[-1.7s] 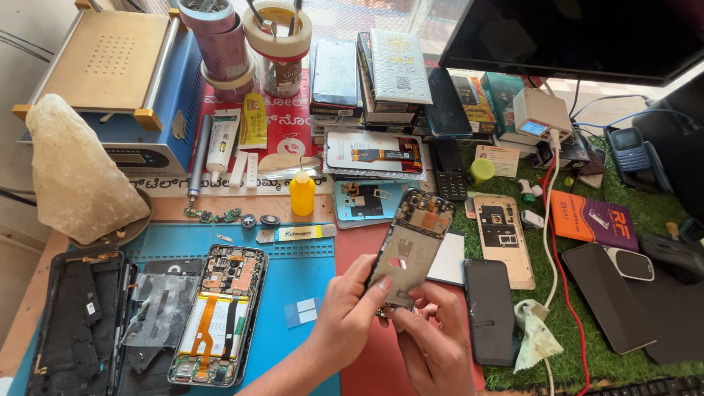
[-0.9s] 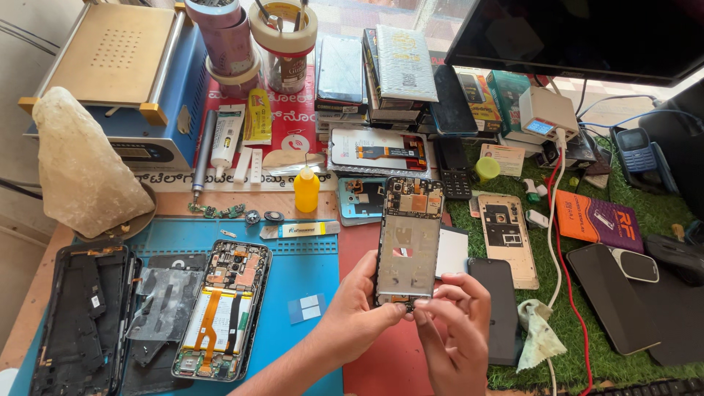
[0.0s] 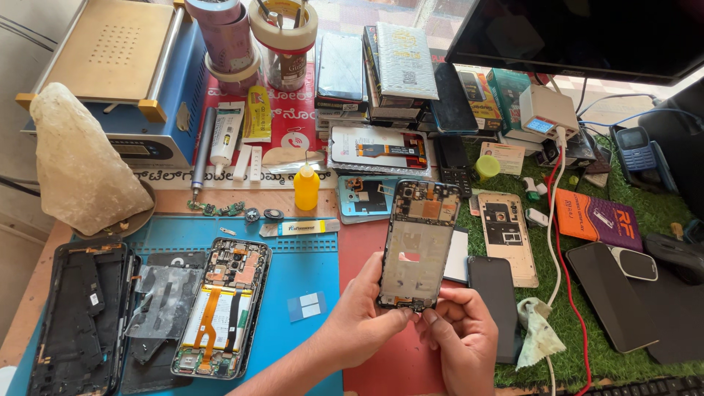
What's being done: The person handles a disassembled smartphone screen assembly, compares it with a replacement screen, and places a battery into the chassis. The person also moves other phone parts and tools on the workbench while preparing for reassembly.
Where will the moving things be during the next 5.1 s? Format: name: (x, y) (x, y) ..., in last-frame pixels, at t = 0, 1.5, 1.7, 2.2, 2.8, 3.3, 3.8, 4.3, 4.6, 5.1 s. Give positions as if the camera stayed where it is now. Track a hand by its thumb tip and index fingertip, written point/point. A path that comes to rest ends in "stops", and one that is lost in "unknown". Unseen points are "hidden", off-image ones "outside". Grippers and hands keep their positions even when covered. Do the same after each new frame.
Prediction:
bare phone chassis with circuit board: (418, 245) (429, 256) (424, 252) (421, 250) (422, 252) (424, 251) (424, 250) (427, 253) (420, 250) (410, 245)
right hand: (433, 314)/(439, 294) (427, 320)/(427, 304) (433, 323)/(429, 299) (430, 321)/(428, 299) (428, 320)/(426, 300) (423, 316)/(425, 297) (429, 317)/(429, 297) (428, 314)/(428, 298) (428, 308)/(428, 294) (429, 316)/(429, 288)

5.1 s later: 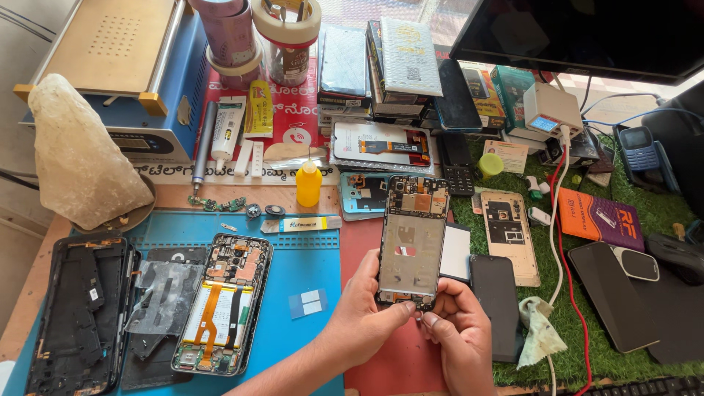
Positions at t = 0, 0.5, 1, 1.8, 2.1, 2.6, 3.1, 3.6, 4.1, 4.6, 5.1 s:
bare phone chassis with circuit board: (412, 243) (408, 243) (406, 245) (405, 246) (407, 244) (401, 245) (398, 248) (394, 248) (381, 266) stops
left hand: (410, 305)/(407, 261) (408, 305)/(406, 258) (407, 309)/(403, 254) (404, 311)/(402, 264) (407, 309)/(403, 260) (417, 304)/(406, 257) (411, 286)/(370, 218) (410, 304)/(378, 232) (394, 292)/(378, 228) (375, 253)/(380, 232) (350, 240)/(404, 254)
right hand: (431, 314)/(431, 287) (428, 315)/(429, 287) (421, 319)/(423, 288) (420, 322)/(421, 289) (423, 319)/(423, 288) (443, 308)/(434, 281) (434, 318)/(435, 286) (434, 307)/(431, 279) (461, 287)/(464, 263) (394, 177)/(397, 117) (394, 179)/(388, 130)

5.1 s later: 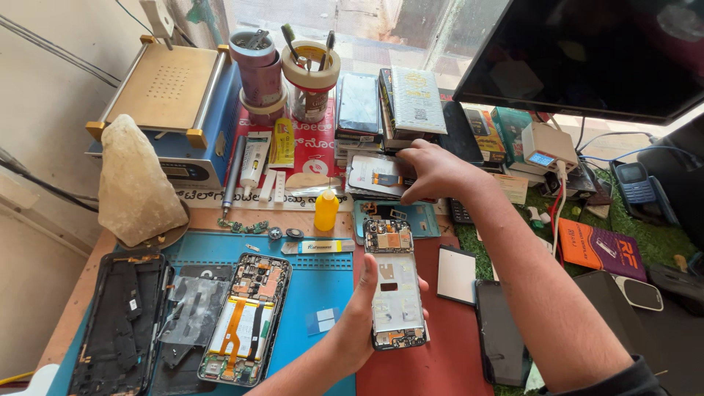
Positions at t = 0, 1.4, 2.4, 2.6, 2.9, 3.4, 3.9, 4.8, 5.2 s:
bare phone chassis with circuit board: (394, 285) (382, 282) (396, 278) (395, 278) (391, 274) (388, 270) (389, 272) (400, 284) (396, 283)
replacement screen with orange flex cable: (387, 177) (473, 251) (490, 282) (476, 283) (480, 283) (475, 286) (468, 290) (454, 293) (448, 294)
left hand: (366, 255)/(415, 271) (357, 267)/(392, 256) (377, 254)/(396, 251) (365, 249)/(403, 248) (370, 252)/(383, 247) (376, 260)/(368, 239) (384, 268)/(372, 240) (404, 297)/(370, 238) (400, 290)/(370, 237)
right hand: (406, 203)/(400, 160) (492, 259)/(467, 244) (507, 295)/(490, 255) (472, 300)/(484, 263) (469, 301)/(487, 266) (465, 303)/(483, 267) (462, 308)/(479, 267) (437, 320)/(460, 270) (433, 325)/(453, 278)

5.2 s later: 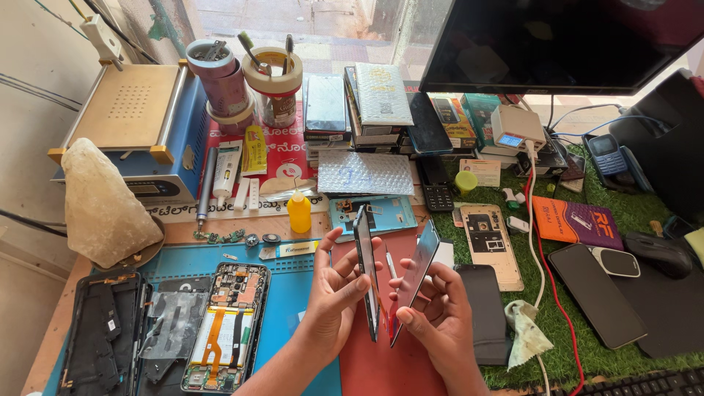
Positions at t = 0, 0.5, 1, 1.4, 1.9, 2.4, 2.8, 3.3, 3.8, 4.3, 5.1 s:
bare phone chassis with circuit board: (366, 273) (374, 275) (376, 275) (364, 264) (362, 255) (360, 254) (359, 254) (366, 256) (377, 253) (366, 250) (365, 249)
replacement screen with orange flex cable: (415, 277) (409, 278) (413, 275) (429, 267) (431, 269) (435, 268) (435, 269) (427, 267) (423, 270) (438, 269) (438, 270)
left hand: (367, 279)/(340, 230) (376, 285)/(346, 230) (375, 283)/(354, 240) (348, 261)/(369, 247) (386, 302)/(359, 246) (377, 306)/(355, 245) (378, 305)/(357, 244) (355, 266)/(365, 244) (369, 269)/(369, 246) (357, 260)/(365, 247) (383, 306)/(361, 243)
right hand: (404, 310)/(423, 261) (395, 315)/(414, 273) (400, 311)/(417, 269) (416, 298)/(430, 261) (410, 299)/(430, 254) (417, 299)/(433, 254) (415, 301)/(433, 257) (403, 304)/(431, 267) (403, 306)/(432, 272) (418, 299)/(446, 265) (417, 301)/(443, 262)

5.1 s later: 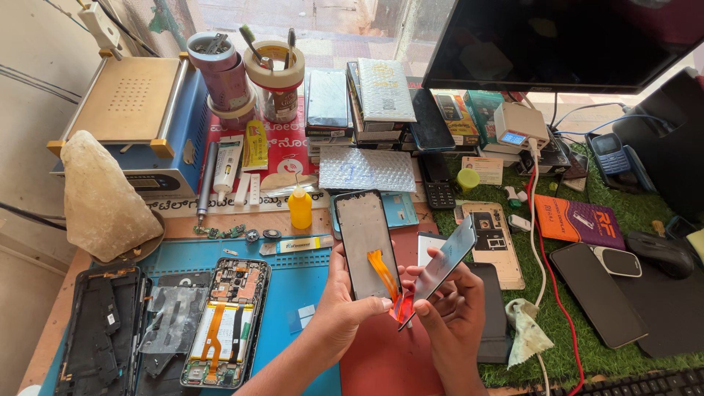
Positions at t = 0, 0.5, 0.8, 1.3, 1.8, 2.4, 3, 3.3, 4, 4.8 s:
bare phone chassis with circuit board: (366, 247) (365, 248) (363, 248) (363, 247) (365, 244) (383, 249) (383, 253) (384, 253) (391, 257) (392, 257)
left hand: (384, 305)/(362, 241) (382, 309)/(358, 238) (388, 310)/(359, 236) (395, 310)/(359, 236) (376, 297)/(362, 242) (388, 286)/(372, 243) (393, 296)/(357, 242) (392, 295)/(357, 242) (395, 296)/(359, 244) (396, 301)/(360, 244)
right hand: (417, 300)/(445, 261) (430, 299)/(451, 264) (435, 297)/(450, 263) (427, 297)/(446, 259) (420, 296)/(445, 256) (421, 297)/(447, 261) (418, 300)/(446, 260) (413, 300)/(442, 260) (410, 302)/(437, 264) (406, 302)/(433, 264)

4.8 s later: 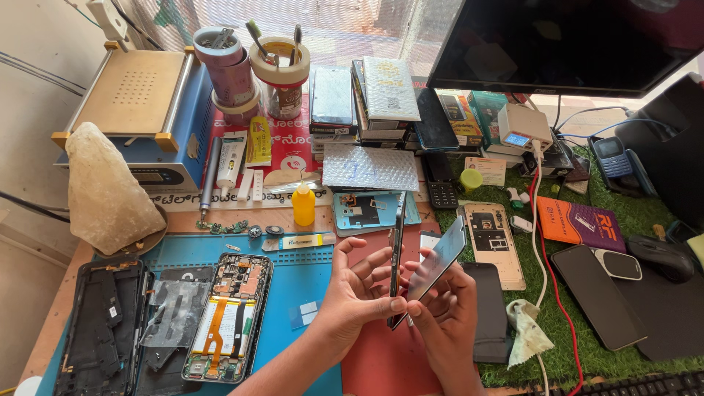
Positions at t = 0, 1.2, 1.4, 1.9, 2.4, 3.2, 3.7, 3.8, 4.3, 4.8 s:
bare phone chassis with circuit board: (397, 256) (403, 260) (404, 260) (411, 260) (419, 259) (418, 257) (398, 257) (395, 257) (395, 256) (390, 249)
replacement screen with orange flex cable: (432, 268) (437, 264) (438, 264) (437, 262) (435, 261) (426, 261) (403, 257) (400, 256) (400, 255) (390, 248)
left hand: (401, 300)/(365, 242) (408, 306)/(371, 245) (407, 308)/(372, 246) (410, 316)/(375, 247) (417, 319)/(393, 265) (416, 318)/(391, 260) (403, 298)/(399, 262) (400, 290)/(399, 260) (388, 275)/(398, 267) (378, 265)/(388, 257)
right hand: (411, 302)/(438, 265) (419, 299)/(439, 265) (419, 299)/(439, 265) (417, 301)/(435, 264) (419, 301)/(427, 264) (418, 298)/(423, 265) (412, 293)/(407, 261) (408, 295)/(404, 260) (401, 291)/(402, 259) (397, 298)/(409, 259)

